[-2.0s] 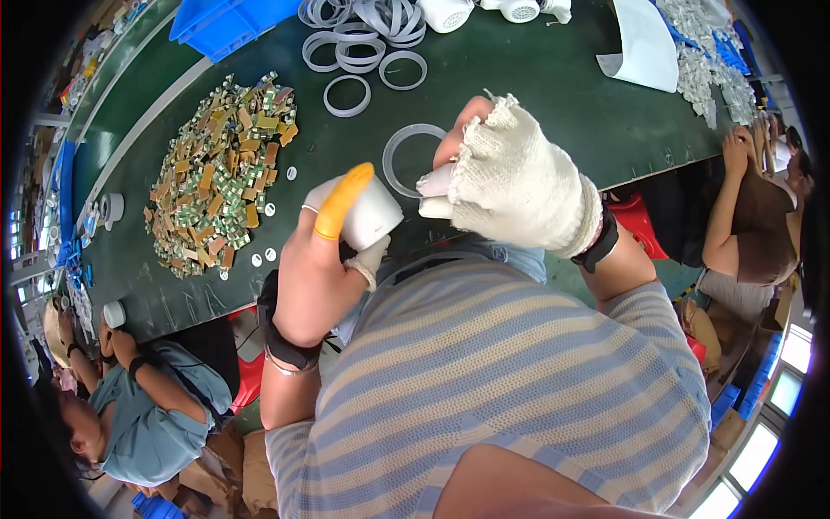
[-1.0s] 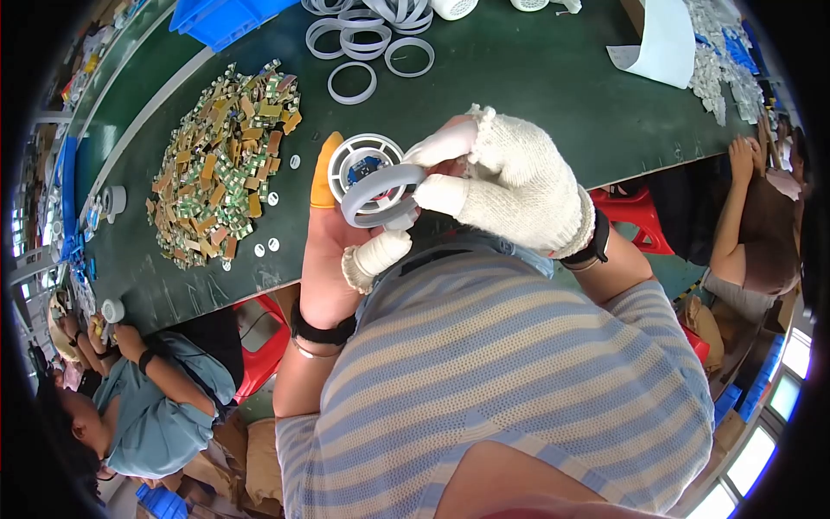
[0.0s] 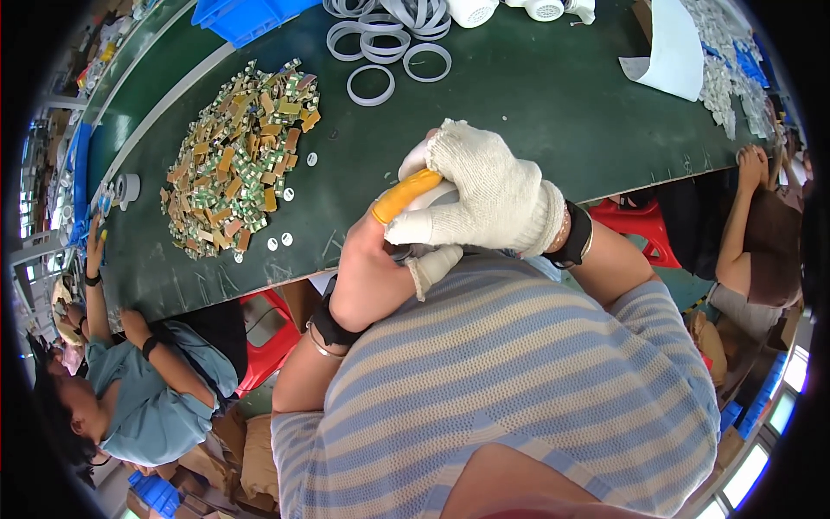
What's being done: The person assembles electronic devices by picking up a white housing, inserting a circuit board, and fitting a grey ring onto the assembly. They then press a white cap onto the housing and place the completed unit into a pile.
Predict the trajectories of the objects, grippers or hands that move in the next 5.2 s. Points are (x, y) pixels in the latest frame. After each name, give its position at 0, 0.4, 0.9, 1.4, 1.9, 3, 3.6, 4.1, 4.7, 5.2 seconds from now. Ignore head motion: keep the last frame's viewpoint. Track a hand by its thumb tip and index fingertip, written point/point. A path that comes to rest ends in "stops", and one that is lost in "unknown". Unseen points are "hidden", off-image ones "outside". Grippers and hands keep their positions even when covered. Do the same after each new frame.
left hand: (459, 259)/(435, 181) (302, 124)/(288, 125) (336, 163)/(346, 140) (392, 187)/(391, 153) (419, 216)/(414, 188) (425, 222)/(421, 197) (424, 221)/(414, 200) (408, 232)/(404, 214) (399, 220)/(389, 197) (138, 221)/(126, 212)
right hand: (404, 231)/(412, 176) (460, 111)/(487, 100) (465, 164)/(459, 148) (448, 196)/(449, 189) (451, 197)/(458, 189) (454, 209)/(460, 200) (450, 208)/(455, 198) (435, 233)/(444, 216) (421, 212)/(417, 189) (381, 72)/(402, 44)

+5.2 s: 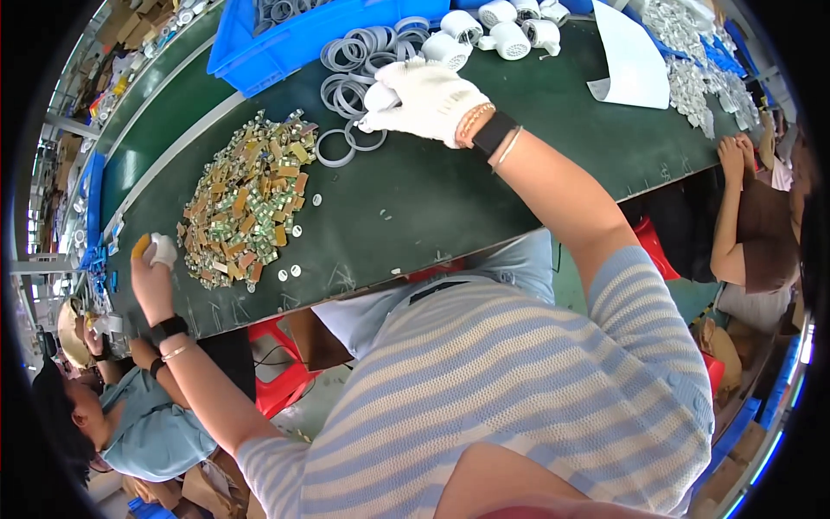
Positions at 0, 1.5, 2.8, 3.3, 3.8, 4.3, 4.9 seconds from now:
left hand: (160, 243)/(149, 235) (394, 278)/(404, 230) (415, 245)/(360, 176) (443, 263)/(411, 191) (290, 228)/(273, 231) (320, 218)/(312, 202) (402, 231)/(397, 207)
right hand: (376, 121)/(393, 95) (452, 206)/(436, 208) (429, 204)/(409, 193) (406, 243)/(399, 186) (466, 140)/(461, 128) (474, 189)/(475, 183) (437, 215)/(440, 209)

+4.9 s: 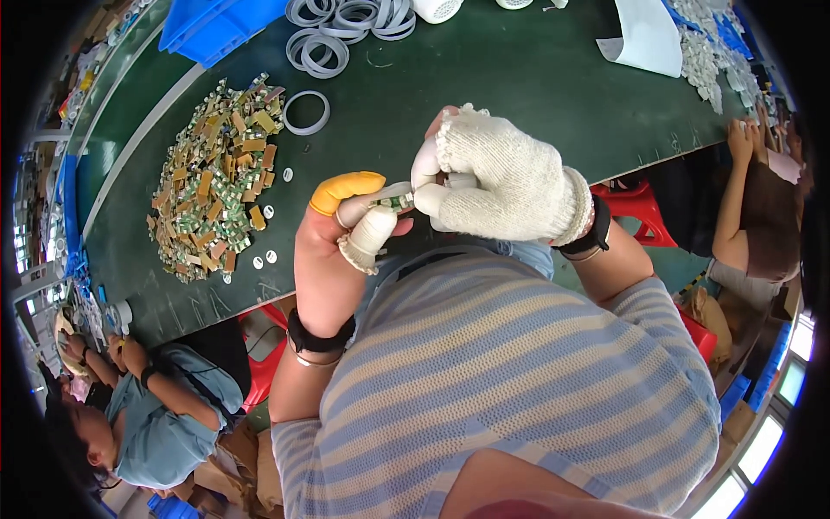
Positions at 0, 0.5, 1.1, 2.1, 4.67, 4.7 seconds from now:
left hand: (386, 215)/(378, 184) (395, 221)/(386, 195) (392, 225)/(385, 202) (167, 270)/(155, 248) (266, 242)/(265, 194) (281, 243)/(268, 196)
right hand: (429, 195)/(432, 188) (428, 197)/(431, 189) (425, 210)/(427, 198) (439, 171)/(418, 140) (358, 119)/(358, 103) (375, 110)/(372, 94)

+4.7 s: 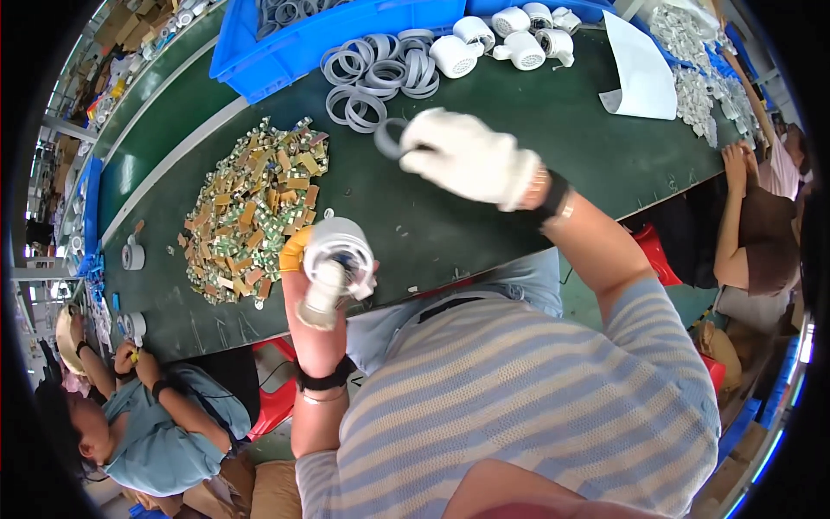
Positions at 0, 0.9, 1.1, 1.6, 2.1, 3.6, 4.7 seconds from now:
left hand: (330, 270)/(315, 230) (444, 261)/(433, 210) (436, 247)/(408, 187) (444, 264)/(384, 183) (446, 267)/(384, 188) (316, 206)/(312, 196) (410, 242)/(403, 212)
right hand: (413, 163)/(410, 148) (487, 172)/(455, 161) (469, 212)/(463, 191) (464, 218)/(442, 204) (464, 222)/(444, 203) (507, 182)/(502, 173) (453, 237)/(456, 229)

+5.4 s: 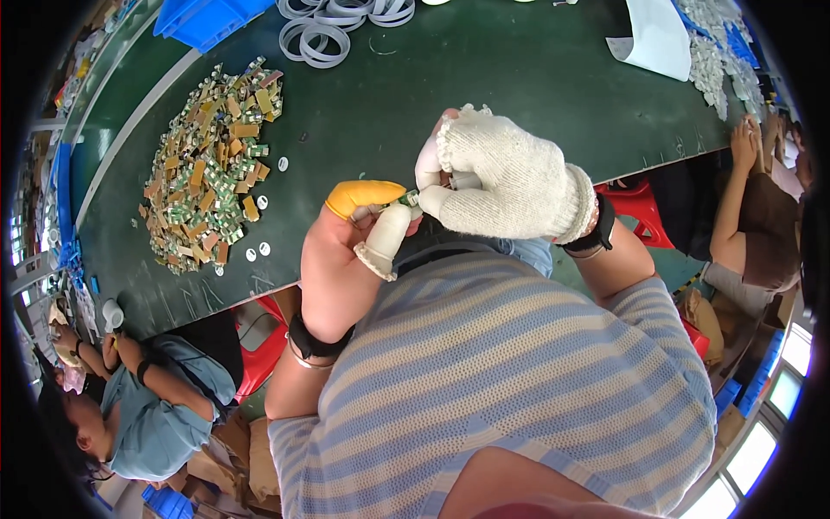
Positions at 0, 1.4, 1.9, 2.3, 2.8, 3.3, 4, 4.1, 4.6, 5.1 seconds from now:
left hand: (402, 218)/(397, 192) (392, 212)/(398, 192) (397, 216)/(388, 190) (397, 219)/(389, 195) (393, 220)/(387, 199) (90, 265)/(87, 251) (323, 234)/(293, 172) (381, 225)/(362, 159) (287, 183)/(245, 147) (215, 280)/(261, 226)
right hand: (431, 192)/(439, 187) (431, 200)/(438, 189) (432, 199)/(438, 191) (429, 206)/(428, 195) (420, 212)/(427, 204) outside (466, 28)/outside (474, 45)/(462, 2) (337, 134)/(306, 94) (425, 123)/(419, 110)

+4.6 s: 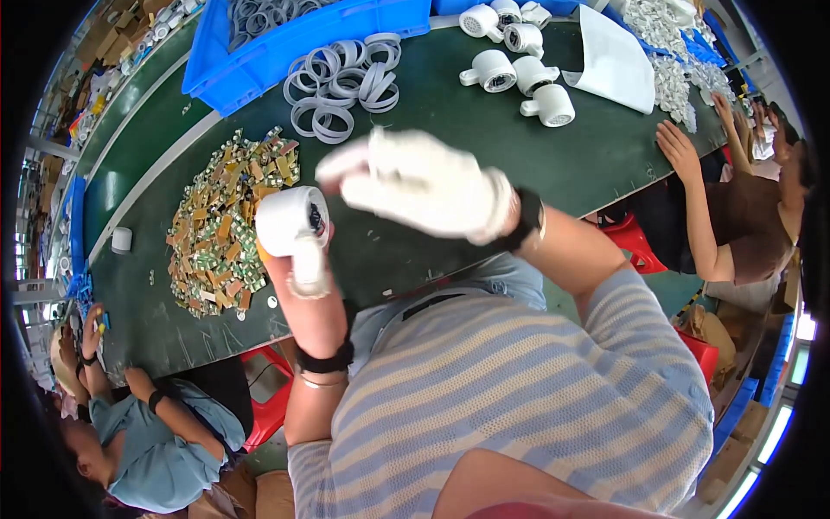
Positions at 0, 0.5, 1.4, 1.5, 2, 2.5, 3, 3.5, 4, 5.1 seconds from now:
left hand: (312, 240)/(273, 209) (246, 317)/(286, 276) (381, 266)/(357, 206) (403, 276)/(356, 212) (414, 285)/(353, 215) (429, 291)/(384, 220) (325, 231)/(314, 205) (281, 209)/(284, 194) (384, 255)/(376, 227) (402, 274)/(395, 258)
right hand: (353, 202)/(328, 170) (420, 189)/(414, 179) (418, 231)/(398, 221) (418, 239)/(399, 226) (421, 251)/(401, 235) (409, 255)/(402, 205) (423, 166)/(452, 158) (435, 197)/(434, 184) (422, 234)/(424, 228) (426, 263)/(425, 249)

